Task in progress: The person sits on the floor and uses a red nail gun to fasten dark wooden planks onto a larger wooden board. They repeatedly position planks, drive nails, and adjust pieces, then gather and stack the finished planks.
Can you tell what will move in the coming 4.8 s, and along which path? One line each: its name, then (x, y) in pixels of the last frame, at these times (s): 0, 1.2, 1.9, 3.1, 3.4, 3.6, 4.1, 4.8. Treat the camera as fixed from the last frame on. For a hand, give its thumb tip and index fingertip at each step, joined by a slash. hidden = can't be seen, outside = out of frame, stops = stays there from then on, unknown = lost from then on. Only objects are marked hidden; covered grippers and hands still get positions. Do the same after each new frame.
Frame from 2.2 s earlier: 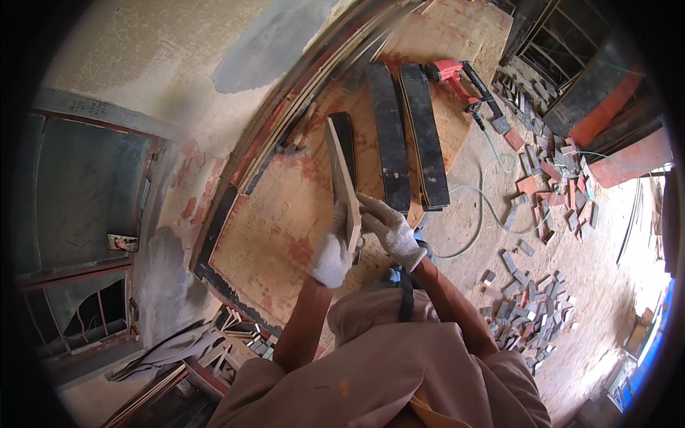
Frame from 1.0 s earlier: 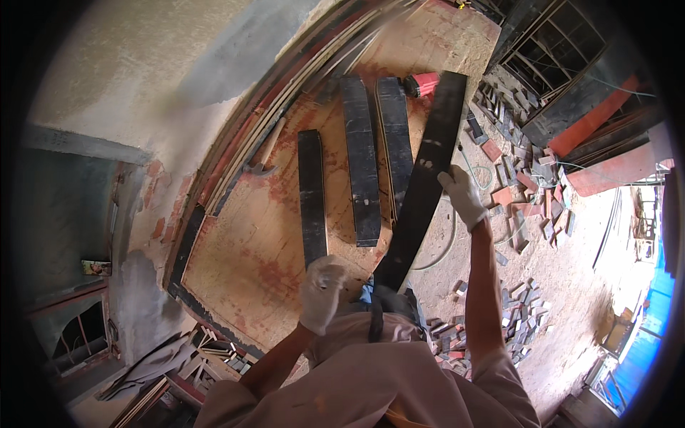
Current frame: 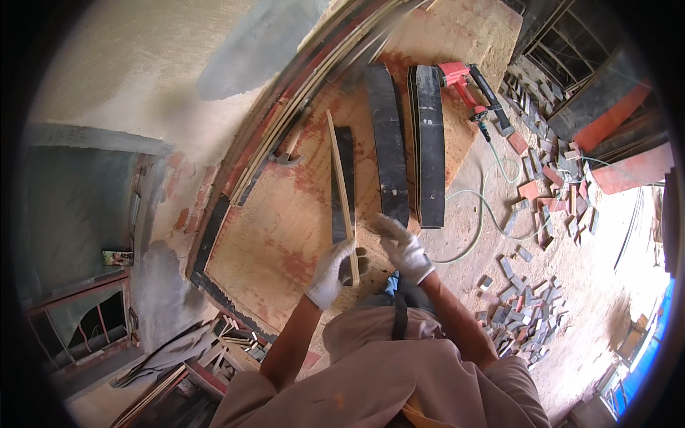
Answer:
long black plank: (344, 198) (425, 139) (430, 151) hidden hidden hidden hidden hidden
long black plank: (346, 180) (341, 203) (348, 204) (425, 149) hidden hidden hidden hidden
stack of long black planks: (390, 144) (390, 144) (390, 144) (389, 138) (395, 142) (394, 168) (378, 200) (377, 212)
stack of long black planks: (426, 148) (426, 148) (426, 148) (429, 145) (420, 152) (415, 187) (402, 219) (404, 231)
left hand: (351, 242)/(361, 247) (354, 271)/(320, 256) (345, 235)/(365, 236) (388, 111)/(367, 114) (398, 125)/(380, 123) (394, 165)/(382, 155) (307, 272)/(295, 270) (318, 284)/(331, 278)
right hand: (378, 238)/(379, 214) (408, 183)/(448, 159) (368, 263)/(371, 239) (428, 129)/(439, 132) (417, 143)/(421, 147) (410, 189)/(416, 193) (443, 141)/(446, 123) (419, 140)/(426, 149)

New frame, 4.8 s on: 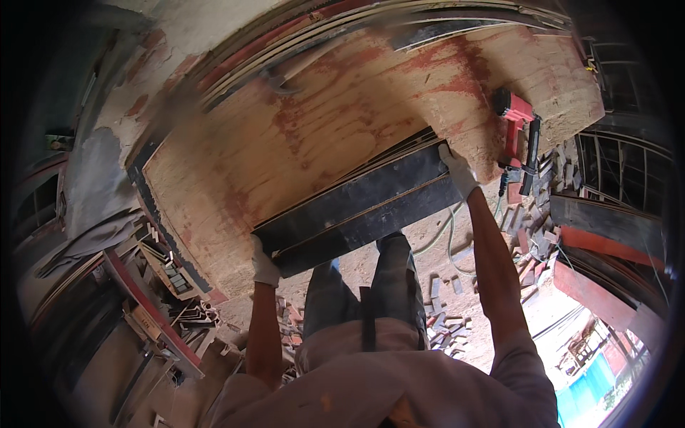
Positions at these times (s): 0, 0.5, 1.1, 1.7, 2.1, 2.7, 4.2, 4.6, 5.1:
stack of long black planks: (349, 195) (347, 194) (356, 184) (354, 175) (360, 178) (360, 178) (374, 189) (394, 205) (392, 231)
stack of long black planks: (366, 227) (366, 226) (373, 219) (373, 219) (370, 223) (367, 230) (384, 211) (396, 226) (391, 239)
left hand: (251, 234)/(269, 230) (251, 239)/(264, 233) (272, 238)/(276, 236) (267, 231)/(263, 224) (284, 262)/(281, 256) (279, 272)/(282, 262) (258, 247)/(279, 238) (271, 263)/(279, 251) (297, 248)/(295, 227)
right hand: (440, 147)/(438, 158) (434, 144)/(435, 148) (430, 137)/(431, 131) (435, 130)/(444, 120) (452, 175)/(456, 165) (436, 192)/(444, 172) (467, 147)/(449, 154) (466, 149)/(451, 160) (440, 298)/(425, 288)

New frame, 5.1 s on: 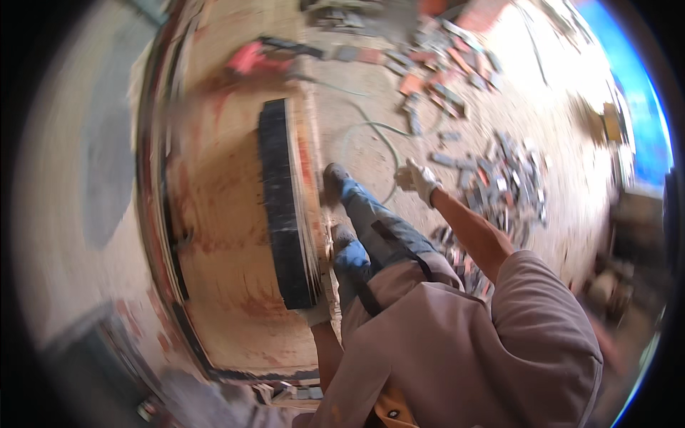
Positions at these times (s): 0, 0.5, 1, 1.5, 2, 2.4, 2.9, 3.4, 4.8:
stack of long black planks: (278, 203) (302, 218) (302, 218) hidden hidden hidden hidden hidden hidden
stack of long black planks: (295, 203) (309, 211) (309, 211) hidden hidden hidden hidden hidden hidden
left hand: (315, 281)/(298, 276) (276, 299)/(289, 295) (427, 214)/(421, 215) (486, 197)/(482, 195) (518, 144)/(516, 143) (566, 119)/(561, 118) (575, 82)/(573, 80) (541, 126)/(542, 131) (533, 144)/(532, 146)
right hand: (407, 156)/(396, 169) (453, 295)/(445, 301) (484, 294)/(479, 293) (513, 259)/(508, 260) (551, 201)/(546, 203) (565, 170)/(560, 173) (567, 106)/(565, 103) (517, 130)/(518, 136) (526, 164)/(527, 175)

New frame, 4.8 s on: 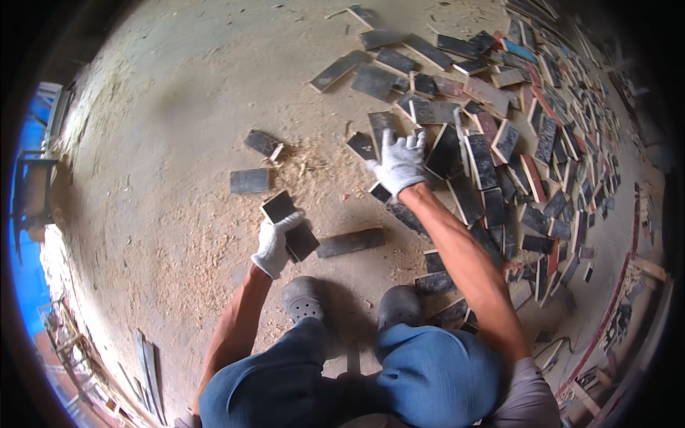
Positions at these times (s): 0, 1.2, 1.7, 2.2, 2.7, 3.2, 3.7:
bunch of small dark wood blocks: (290, 226) (274, 224) (320, 230) (310, 229) (313, 243) (314, 241) (268, 280)
left hand: (300, 215)/(296, 205) (278, 229)/(284, 189) (305, 217)/(325, 207) (283, 214)/(314, 206) (297, 228)/(320, 216) (284, 233)/(316, 206) (242, 279)/(270, 261)
right hand: (369, 162)/(392, 130) (340, 254)/(343, 217) (414, 160)/(446, 157) (426, 233)/(435, 222) (475, 200)/(500, 187) (350, 266)/(346, 260) (310, 214)/(309, 197)

